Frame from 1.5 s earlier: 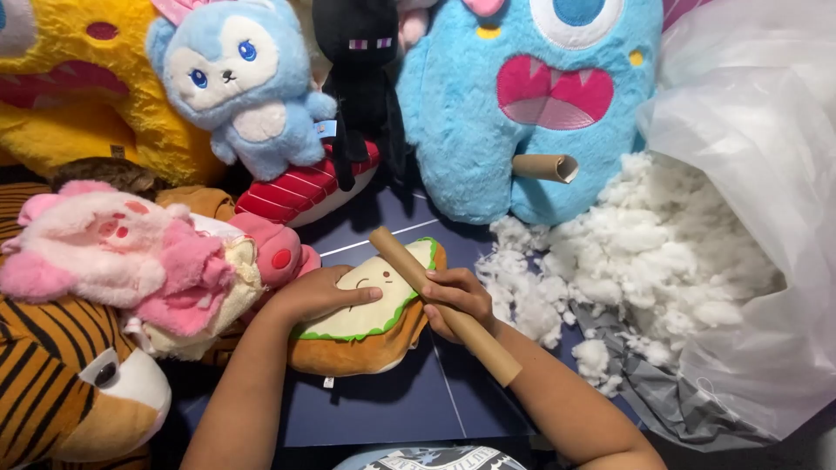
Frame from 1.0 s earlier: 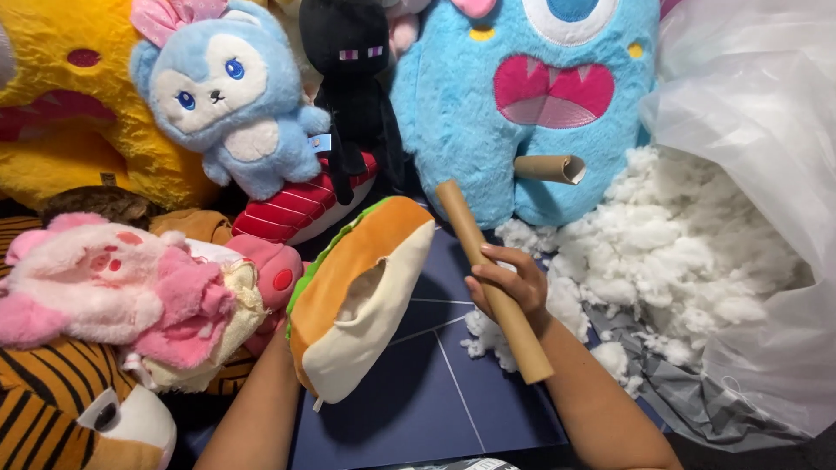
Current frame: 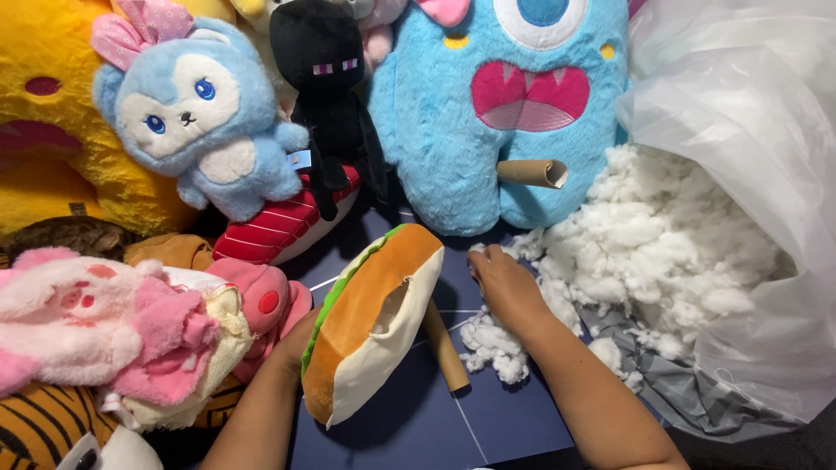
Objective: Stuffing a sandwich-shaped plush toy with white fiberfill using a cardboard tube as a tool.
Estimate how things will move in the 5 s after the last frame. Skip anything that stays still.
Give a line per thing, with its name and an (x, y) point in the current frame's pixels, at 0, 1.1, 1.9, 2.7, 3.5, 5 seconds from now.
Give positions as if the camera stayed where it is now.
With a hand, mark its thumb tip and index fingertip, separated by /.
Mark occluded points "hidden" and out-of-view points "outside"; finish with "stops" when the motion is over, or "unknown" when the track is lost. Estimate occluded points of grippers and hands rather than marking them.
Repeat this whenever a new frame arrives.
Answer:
sandwich-shaped plush toy: (371, 322) (379, 351) (378, 348) (376, 346) (376, 348) (368, 348)
handful of white fiberfill: (503, 307) (449, 328) (427, 347) (427, 342) (423, 345) hidden
left hand: (348, 292)/(369, 307) (357, 309)/(383, 318) (358, 308)/(382, 313) (358, 305)/(384, 311) (355, 309)/(380, 320) (347, 311)/(371, 318)
right hand: (475, 275)/(473, 261) (432, 355)/(458, 371) (430, 383)/(416, 351) (410, 344)/(405, 331) (427, 341)/(417, 338) (400, 381)/(409, 342)

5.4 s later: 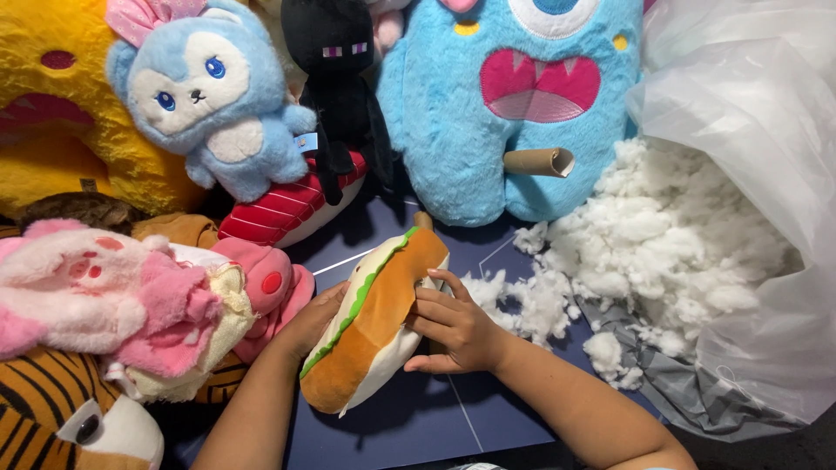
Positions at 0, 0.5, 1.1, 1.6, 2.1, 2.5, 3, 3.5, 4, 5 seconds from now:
sandwich-shaped plush toy: (371, 321) (372, 322) (363, 301) (366, 306) (359, 299) (366, 307) (374, 310) (402, 304) (391, 312) (388, 317)
long cardboard tube: (431, 290) (431, 290) (435, 298) (469, 282) (497, 227) (555, 339) (503, 326) (553, 319) (509, 281) (583, 333)
left hand: (348, 282)/(371, 291) (354, 283)/(380, 283) (342, 267)/(372, 276) (337, 270)/(367, 273) (335, 268)/(365, 274) (337, 268)/(367, 271) (358, 279)/(335, 239) (378, 361)/(370, 297) (365, 353)/(372, 298) (355, 355)/(366, 294)
right hand: (397, 367)/(405, 325) (398, 364)/(412, 328) (429, 305)/(436, 252) (458, 290)/(457, 252) (469, 256)/(493, 241) (521, 349)/(521, 310) (449, 309)/(445, 290) (499, 309)/(486, 292) (463, 282)/(461, 282) (528, 318)/(517, 304)

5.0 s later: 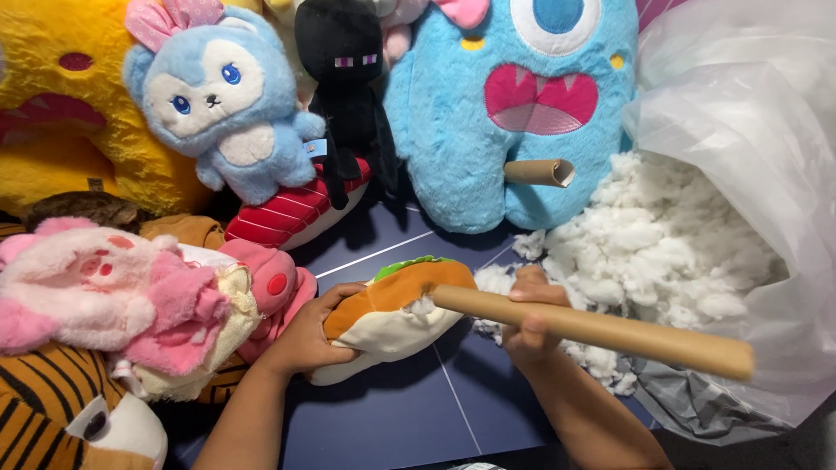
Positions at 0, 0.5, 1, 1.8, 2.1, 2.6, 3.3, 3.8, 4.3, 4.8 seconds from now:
long cardboard tube: (585, 328) (555, 342) (484, 321) (510, 318) (568, 348) (542, 340) (553, 352) (562, 346) (493, 316) (494, 298)
right hand: (529, 318)/(518, 305) (506, 337)/(491, 313) (434, 320)/(435, 306) (453, 313)/(456, 302) (504, 329)/(489, 313) (482, 333)/(474, 311) (497, 334)/(484, 315) (508, 332)/(500, 315) (442, 312)/(442, 299) (443, 301)/(444, 292)

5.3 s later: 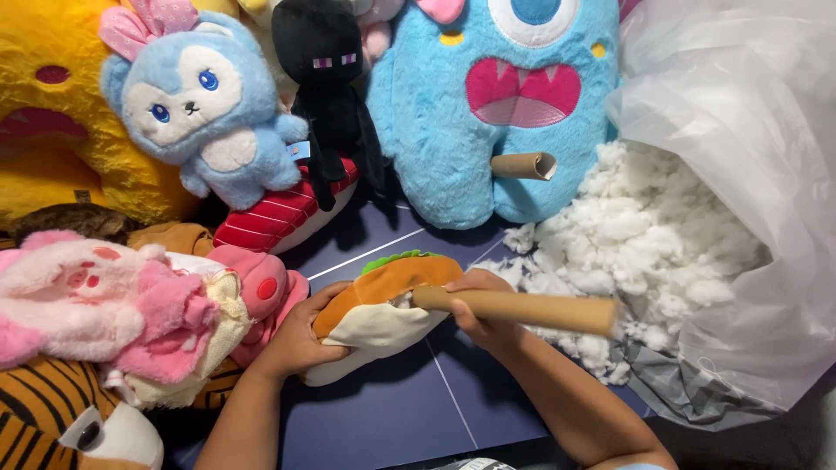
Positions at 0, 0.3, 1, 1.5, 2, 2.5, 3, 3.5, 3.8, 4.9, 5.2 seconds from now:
long cardboard tube: (509, 307) (485, 289) (553, 332) (482, 294) (483, 298) (519, 314) (532, 328) (531, 327) (528, 327) (517, 321) (534, 331)
right hand: (452, 302)/(448, 286) (440, 298)/(438, 285) (505, 328)/(479, 307) (433, 303)/(432, 288) (431, 304)/(428, 291) (463, 310)/(459, 294) (468, 322)/(466, 300) (477, 319)/(461, 298) (461, 318)/(459, 294) (458, 317)/(453, 297) (478, 329)/(469, 303)

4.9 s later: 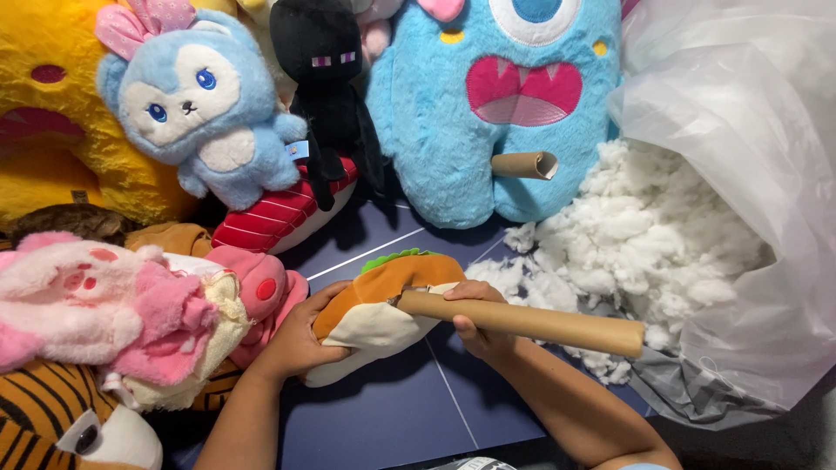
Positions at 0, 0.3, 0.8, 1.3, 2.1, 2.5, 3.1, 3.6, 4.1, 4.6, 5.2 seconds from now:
long cardboard tube: (516, 320) (534, 330) (533, 323) (499, 305) (519, 340) (525, 348) (490, 339) (508, 349) (541, 351) (529, 329) (503, 324)
right hand: (457, 316)/(452, 296) (477, 328)/(468, 301) (487, 329)/(470, 310) (440, 312)/(441, 293) (477, 348)/(457, 313) (478, 354)/(456, 312) (433, 339)/(423, 311) (445, 360)/(437, 319) (478, 351)/(456, 317) (469, 330)/(454, 304) (439, 323)/(437, 299)

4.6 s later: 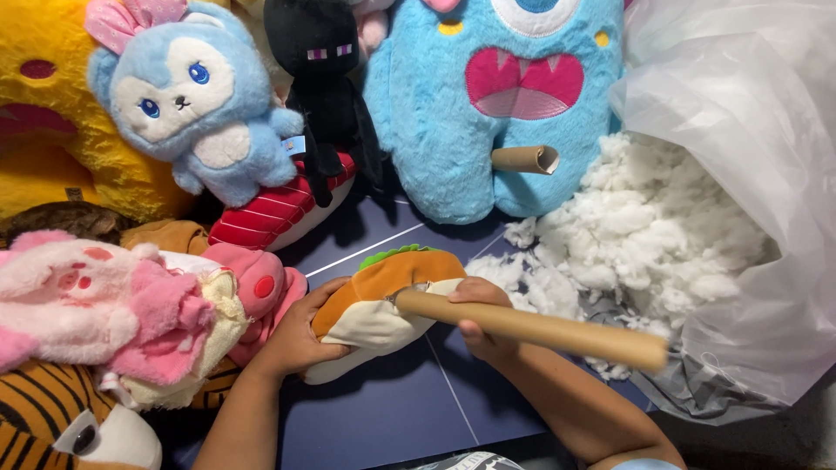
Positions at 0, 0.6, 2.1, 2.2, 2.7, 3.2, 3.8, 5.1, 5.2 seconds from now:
long cardboard tube: (528, 326) (502, 320) (488, 314) (495, 314) (528, 340) (548, 330) (484, 299) (500, 314) (504, 315)
right hand: (467, 327)/(452, 301) (437, 320)/(435, 296) (424, 321)/(424, 298) (430, 319)/(428, 298) (461, 336)/(451, 308) (488, 323)/(473, 300) (418, 310)/(421, 298) (438, 313)/(430, 296) (445, 312)/(435, 292)

